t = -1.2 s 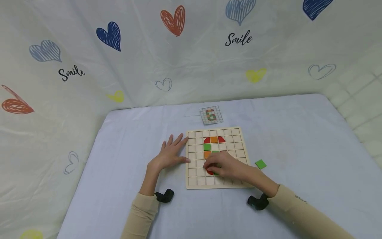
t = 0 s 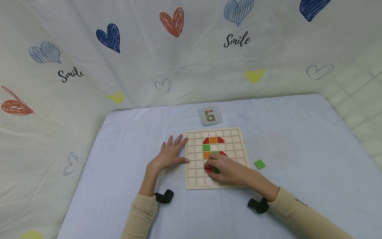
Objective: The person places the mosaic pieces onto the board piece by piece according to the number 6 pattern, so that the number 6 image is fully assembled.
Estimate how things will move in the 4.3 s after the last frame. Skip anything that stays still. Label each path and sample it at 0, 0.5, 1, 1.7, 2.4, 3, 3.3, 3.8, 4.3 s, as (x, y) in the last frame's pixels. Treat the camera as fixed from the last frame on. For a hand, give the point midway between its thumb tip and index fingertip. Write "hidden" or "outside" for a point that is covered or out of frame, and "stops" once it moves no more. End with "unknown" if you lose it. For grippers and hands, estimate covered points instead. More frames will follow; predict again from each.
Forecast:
green square mosaic piece: (260, 164) (260, 164) (260, 164) (260, 164) (260, 163) (258, 162) (252, 160) (242, 160) hidden
right hand: (211, 173) (217, 170) (234, 167) (260, 165) (263, 166) (260, 164) (257, 163) (248, 163) unknown

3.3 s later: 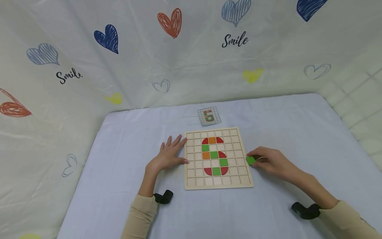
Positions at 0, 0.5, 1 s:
green square mosaic piece: (251, 160) (241, 160) hidden
right hand: (256, 163) (247, 163) unknown

